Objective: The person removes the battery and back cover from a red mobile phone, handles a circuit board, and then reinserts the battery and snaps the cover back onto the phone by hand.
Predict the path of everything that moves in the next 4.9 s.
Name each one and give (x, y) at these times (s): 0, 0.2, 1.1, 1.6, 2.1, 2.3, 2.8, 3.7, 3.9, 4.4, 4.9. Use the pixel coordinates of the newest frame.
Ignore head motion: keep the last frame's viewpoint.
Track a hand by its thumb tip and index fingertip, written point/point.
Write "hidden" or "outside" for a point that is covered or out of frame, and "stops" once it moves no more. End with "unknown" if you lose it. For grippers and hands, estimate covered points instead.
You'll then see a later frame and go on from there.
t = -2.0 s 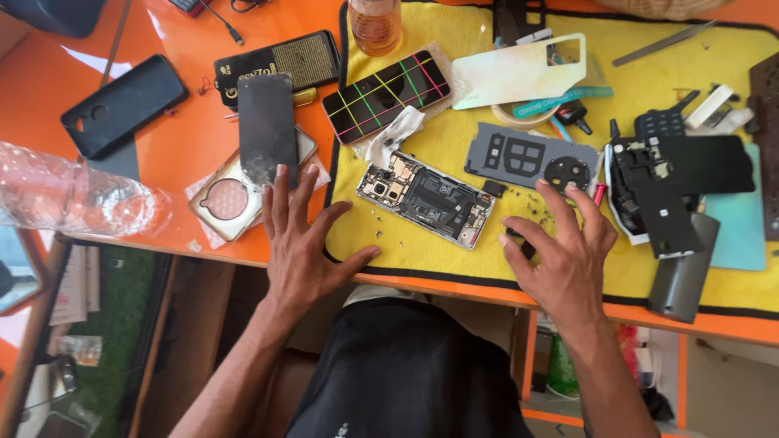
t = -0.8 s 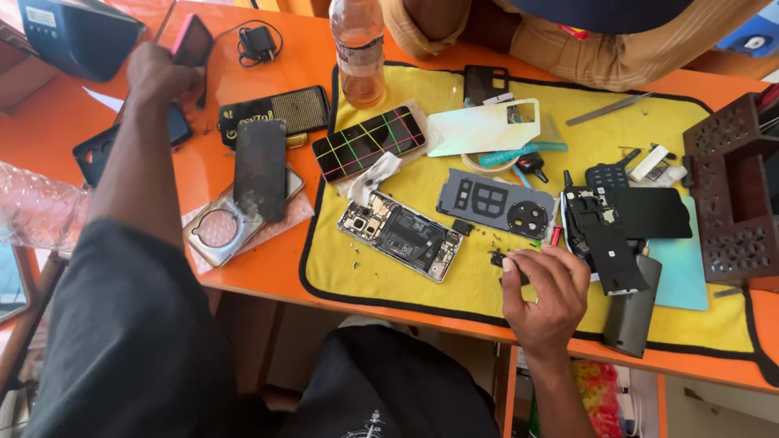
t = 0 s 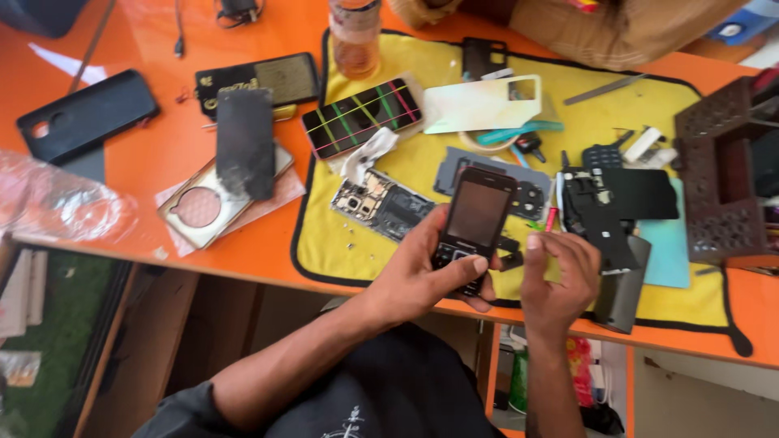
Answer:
red keypad mobile phone: (472, 229) (471, 226) (501, 232) (506, 226) (458, 227) (424, 223) (447, 205) (417, 208) (392, 206) (406, 227) (448, 229)
black phone back cover: hidden hidden hidden hidden hidden (429, 223) (451, 205) (420, 208) (397, 206) (413, 229) (461, 229)
left hand: (480, 264)/(486, 226) (481, 259)/(480, 211) (497, 284)/(519, 217) (467, 252)/(508, 202) (461, 243)/(479, 222) (400, 189)/(455, 256) (426, 174)/(480, 176) (408, 176)/(451, 189) (391, 180)/(426, 194) (398, 209)/(431, 213) (445, 208)/(472, 224)
right hand: (532, 237)/(536, 238) (536, 236)/(539, 238) (531, 244)/(539, 242) (517, 253)/(538, 240) (535, 237)/(540, 241) (535, 235)/(540, 238) (527, 257)/(532, 246) (418, 253)/(421, 229) (393, 261)/(389, 219) (423, 286)/(403, 252) (476, 260)/(485, 232)

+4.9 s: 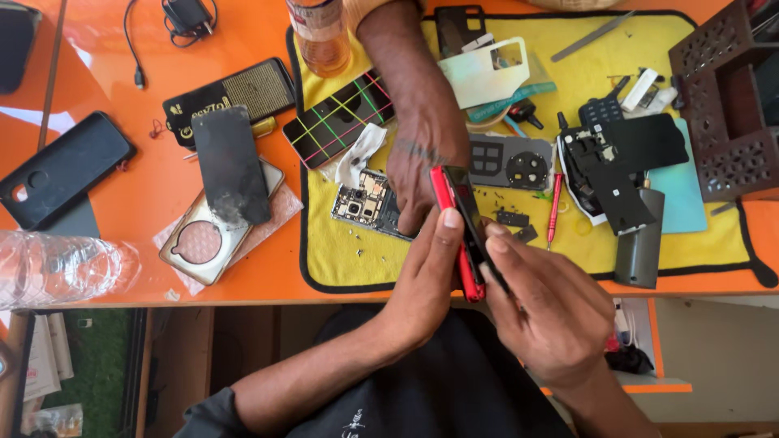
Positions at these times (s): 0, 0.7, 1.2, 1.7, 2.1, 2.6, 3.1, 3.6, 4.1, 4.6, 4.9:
red keypad mobile phone: (458, 234) (454, 226) (490, 261) (522, 308) (523, 313) (508, 286) (505, 286) (471, 287) (475, 269) (469, 246) (472, 236)
black phone back cover: (471, 231) (485, 215) (503, 259) (516, 295) (517, 294) (491, 244) (494, 253) (517, 288) (554, 221) stops
black Karbonn battery: hidden hidden hidden hidden hidden hidden hidden (468, 300) (468, 283) (467, 264) (467, 259)
left hand: (450, 211)/(480, 217) (447, 201)/(497, 211) (468, 231)/(507, 266) (518, 309)/(542, 277) (509, 316)/(535, 297) (507, 300)/(507, 253) (508, 314)/(493, 241) (462, 257)/(495, 289) (454, 260)/(513, 287) (449, 240)/(475, 206) (456, 239)/(485, 207)
right hand: (494, 264)/(501, 238) (478, 265)/(480, 248) (534, 260)/(550, 223) (558, 308)/(570, 283) (559, 315)/(564, 299) (534, 291)/(551, 261) (531, 281)/(529, 261) (540, 261)/(543, 250) (584, 193)/(596, 178) (478, 246)/(481, 231) (470, 254)/(477, 242)

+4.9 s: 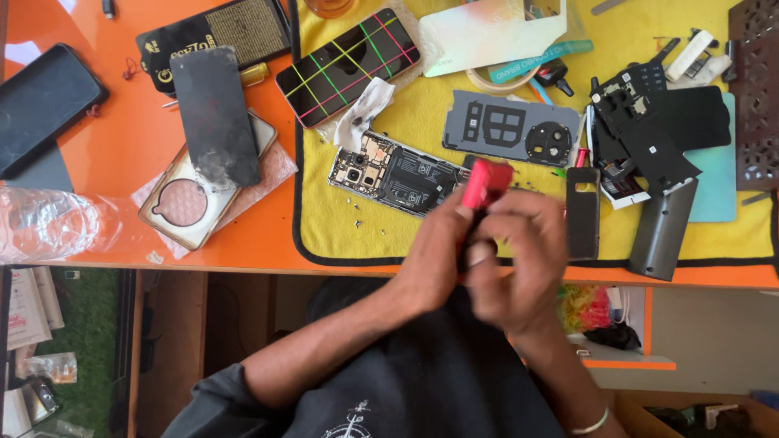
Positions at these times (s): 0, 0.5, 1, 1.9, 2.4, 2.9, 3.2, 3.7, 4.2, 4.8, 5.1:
red keypad mobile phone: (480, 213) (481, 198) (476, 202) (390, 179) (385, 178) (422, 176) (453, 179) (471, 173) (478, 167) (473, 167) (471, 167)
black Karbonn battery: (472, 238) (472, 231) (481, 224) hidden hidden (622, 234) (603, 229) (586, 238) (494, 207) (477, 201) (470, 208)
left hand: (462, 216)/(496, 180) (458, 199)/(490, 153) (460, 186)/(495, 166) (327, 158)/(456, 100) (321, 152)/(440, 85) (371, 138)/(469, 106) (397, 136)/(505, 111) (418, 136)/(514, 169) (428, 141)/(491, 153) (427, 139)/(494, 167) (425, 138)/(493, 157)
right hand: (476, 235)/(485, 222) (477, 224)/(492, 199) (495, 221)/(517, 212) (638, 319)/(658, 279) (678, 355)/(697, 314) (615, 270)/(622, 226) (628, 230)/(596, 229) (588, 251)/(617, 217) (507, 219)/(536, 170) (490, 200)/(496, 136) (475, 207)/(481, 148)

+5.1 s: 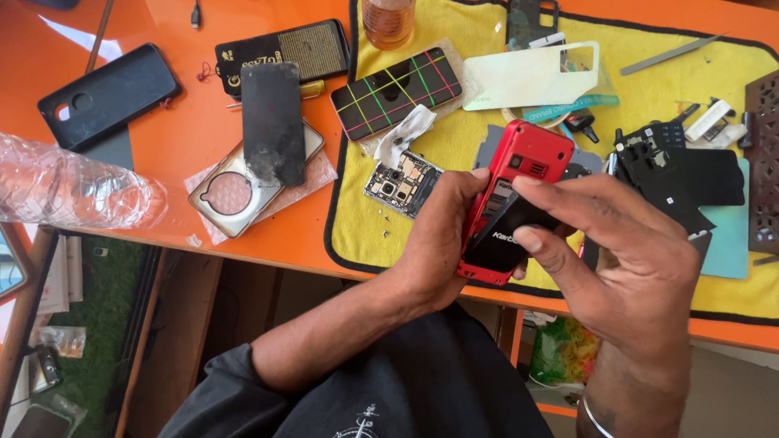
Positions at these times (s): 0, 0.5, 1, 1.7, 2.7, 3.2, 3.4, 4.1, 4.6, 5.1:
red keypad mobile phone: (512, 202) (502, 207) (504, 209) (418, 228) (393, 212) (376, 273) (381, 271) (418, 263) (415, 253) (443, 233)
black Karbonn battery: (512, 232) (493, 231) (491, 239) (416, 248) (395, 232) (379, 294) (384, 294) (418, 284) (413, 273) (440, 251)
left hand: (474, 170)/(534, 196) (460, 174)/(516, 176) (486, 191)/(528, 194) (409, 215)/(448, 178) (380, 197)/(413, 151) (366, 263)/(392, 218) (374, 255)/(396, 224) (418, 239)/(439, 232) (414, 242)/(454, 213) (446, 216)/(479, 199)
right hand: (517, 233)/(531, 181) (484, 249)/(544, 183) (463, 288)/(582, 209) (540, 242)/(571, 204) (541, 232)/(561, 204) (381, 330)/(385, 248) (380, 326)/(384, 259) (418, 323)/(425, 241) (435, 330)/(479, 265) (515, 303)/(527, 282)

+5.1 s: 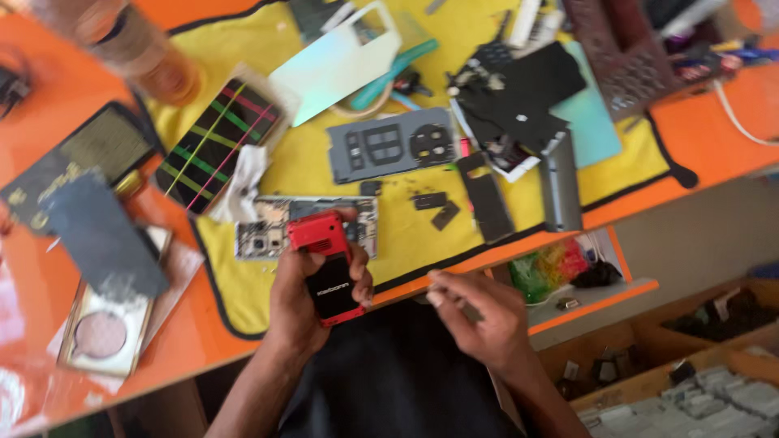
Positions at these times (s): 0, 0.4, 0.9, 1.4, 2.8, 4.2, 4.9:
red keypad mobile phone: (329, 268) (331, 247) (335, 234) (329, 265) (347, 220) (371, 205) outside
black Karbonn battery: (333, 287) (336, 266) (342, 256) (336, 283) hidden hidden hidden
left hand: (320, 254)/(352, 216) (326, 233)/(355, 194) (331, 224)/(354, 179) (318, 254)/(330, 193) (340, 214)/(334, 179) (350, 212)/(353, 193) outside
right hand: (434, 292)/(435, 269) (458, 304)/(461, 296) (467, 311)/(467, 313) (488, 342)/(484, 331) (391, 234)/(375, 214) (405, 226)/(389, 213) (450, 20)/(430, 17)

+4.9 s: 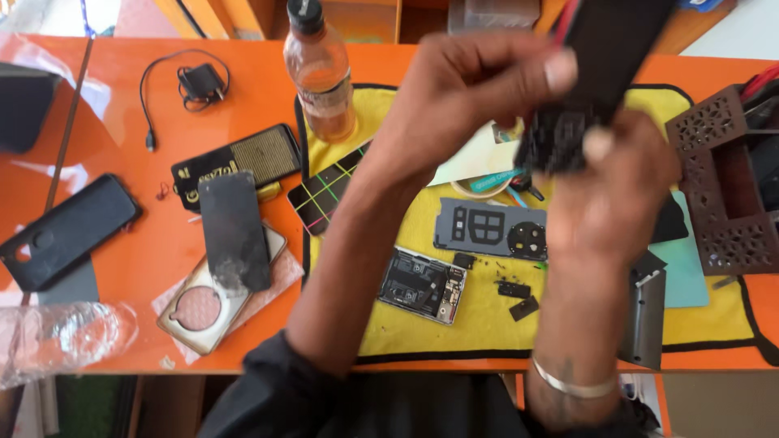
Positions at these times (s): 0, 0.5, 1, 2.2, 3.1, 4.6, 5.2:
red keypad mobile phone: (590, 73) outside (518, 28) (451, 284) (461, 279) (457, 285) (459, 276)
left hand: (564, 93)/(567, 95) outside (465, 22)/(479, 28) (425, 289)/(433, 291) (434, 284)/(444, 282) (313, 299)/(313, 313) (250, 302)/(245, 330)
right hand: (602, 139)/(581, 129) (550, 27)/(529, 9) (531, 96)/(519, 83) (475, 313)/(468, 298) (482, 312)/(472, 292) (462, 317)/(459, 300) (469, 312)/(468, 298)

